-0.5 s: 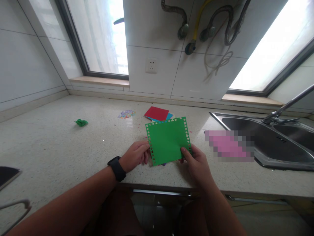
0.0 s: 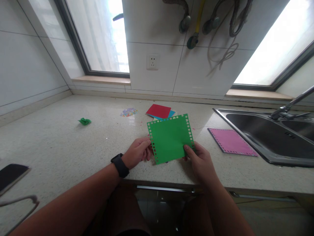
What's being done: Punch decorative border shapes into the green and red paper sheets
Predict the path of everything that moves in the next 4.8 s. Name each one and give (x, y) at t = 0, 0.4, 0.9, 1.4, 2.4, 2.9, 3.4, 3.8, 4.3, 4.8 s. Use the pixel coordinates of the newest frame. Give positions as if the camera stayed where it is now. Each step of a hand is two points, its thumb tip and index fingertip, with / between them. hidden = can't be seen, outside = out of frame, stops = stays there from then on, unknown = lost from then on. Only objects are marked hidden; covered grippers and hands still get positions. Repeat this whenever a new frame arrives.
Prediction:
green paper sheet with punched border: (170, 138) (170, 139) (167, 135) (157, 123) (157, 124) (157, 124) (158, 124) (160, 125) stops
red craft punch: hidden hidden hidden (184, 143) (184, 143) (194, 137) (178, 145) (175, 147) (170, 149) (164, 151)
left hand: (153, 140)/(152, 150) (154, 141)/(151, 150) (159, 148)/(153, 158) (154, 138)/(149, 152) (154, 138)/(152, 151) (154, 138)/(153, 151) (156, 141)/(154, 153) (156, 143)/(153, 156) stops
right hand: (184, 145)/(184, 151) (184, 145)/(183, 151) (188, 141)/(185, 140) (193, 140)/(192, 137) (191, 138)/(191, 138) (192, 140)/(191, 136) (177, 148)/(177, 140) (174, 149)/(174, 142) (169, 149)/(168, 149) (164, 150)/(162, 151)

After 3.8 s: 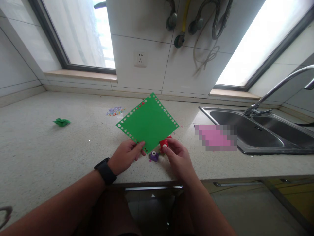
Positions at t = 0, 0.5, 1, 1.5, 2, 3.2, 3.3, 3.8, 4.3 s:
red craft punch: (164, 145) (158, 147) (153, 150) (152, 151) (150, 151) stops
right hand: (163, 147)/(163, 141) (157, 148)/(156, 147) (152, 149)/(151, 150) (152, 149)/(151, 150) (150, 150)/(150, 152) stops

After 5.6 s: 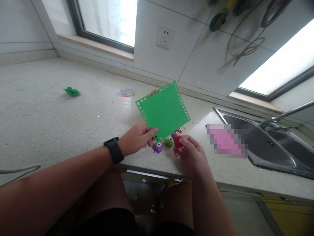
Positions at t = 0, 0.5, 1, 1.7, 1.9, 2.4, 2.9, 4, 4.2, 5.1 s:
green paper sheet with punched border: (163, 111) (168, 116) (172, 122) (171, 120) (172, 122) (173, 120) (175, 119) (175, 121) (175, 121) (150, 93)
red craft punch: (179, 141) hidden hidden (194, 139) stops
left hand: (158, 129)/(150, 145) (158, 130)/(153, 140) (159, 129)/(155, 139) (159, 128)/(156, 135) (160, 128)/(156, 136) (161, 132)/(155, 138) (159, 130)/(154, 139) (156, 130)/(154, 139) (156, 129)/(153, 139) (147, 111)/(142, 118)
right hand: (180, 139)/(179, 143) (193, 141)/(192, 143) (195, 136)/(190, 137) (192, 138)/(195, 131) (198, 135)/(190, 133) (192, 131)/(188, 133) (193, 130)/(189, 132) (192, 133)/(189, 135) (192, 133)/(188, 135) (194, 131)/(191, 132)

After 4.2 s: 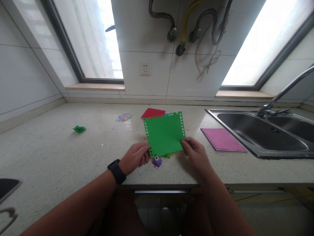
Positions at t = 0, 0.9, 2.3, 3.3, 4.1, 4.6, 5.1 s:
green paper sheet with punched border: (165, 134) (139, 116) (152, 123) (152, 123) (154, 124) (158, 127) (159, 126)
purple craft punch: (173, 147) (173, 147) (176, 138) (176, 140) (172, 142) (163, 147) (160, 150)
left hand: (150, 145)/(150, 155) (139, 132)/(137, 138) (150, 142)/(146, 149) (149, 143)/(147, 150) (151, 143)/(147, 151) (152, 145)/(151, 151) (152, 145)/(151, 151)
right hand: (181, 141)/(180, 144) (184, 139)/(183, 140) (176, 139)/(177, 136) (174, 144)/(178, 138) (171, 144)/(172, 141) (162, 147)/(161, 150) (159, 149)/(158, 151)

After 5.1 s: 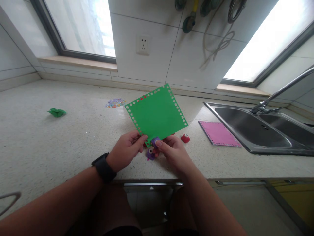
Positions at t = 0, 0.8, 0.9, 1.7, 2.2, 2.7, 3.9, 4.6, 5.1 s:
green paper sheet with punched border: (156, 115) (156, 114) (156, 114) (155, 115) (151, 120) (148, 131) (151, 126) (143, 103) (159, 82)
purple craft punch: (156, 142) (155, 142) (155, 143) (156, 143) (159, 143) (168, 139) (172, 141) (174, 130) (170, 137)
left hand: (147, 136)/(145, 143) (147, 137)/(147, 142) (147, 137)/(147, 142) (148, 137)/(146, 143) (146, 136)/(143, 143) (140, 134)/(143, 133) (137, 133)/(137, 147) (138, 114)/(138, 116) (156, 95)/(153, 99)
right hand: (155, 142)/(153, 143) (154, 142)/(152, 143) (154, 142)/(152, 143) (153, 142)/(153, 145) (158, 141)/(159, 144) (171, 137)/(169, 139) (173, 133)/(172, 142) (177, 129)/(177, 126) (170, 139)/(168, 140)

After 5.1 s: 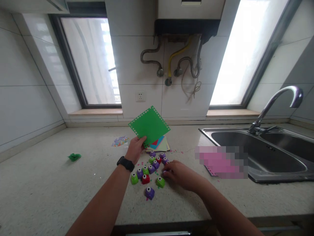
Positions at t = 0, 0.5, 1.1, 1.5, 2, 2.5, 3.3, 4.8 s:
green paper sheet with punched border: (150, 126) (151, 130) (149, 128) (147, 129) (147, 130) (151, 131) (158, 133) (159, 132)
purple craft punch: (162, 155) (162, 155) (172, 139) (173, 138) (173, 140) (170, 141) (163, 149) (163, 150)
left hand: (148, 137)/(147, 139) (150, 140)/(149, 144) (150, 139)/(148, 144) (150, 141)/(149, 147) (150, 143)/(150, 151) (152, 144)/(151, 153) (156, 144)/(154, 151) (157, 145)/(154, 152)
right hand: (165, 174)/(164, 175) (165, 153)/(161, 152) (174, 139)/(173, 138) (173, 142)/(175, 137) (172, 144)/(175, 139) (170, 143)/(170, 141) (162, 147)/(162, 153) (161, 148)/(161, 154)

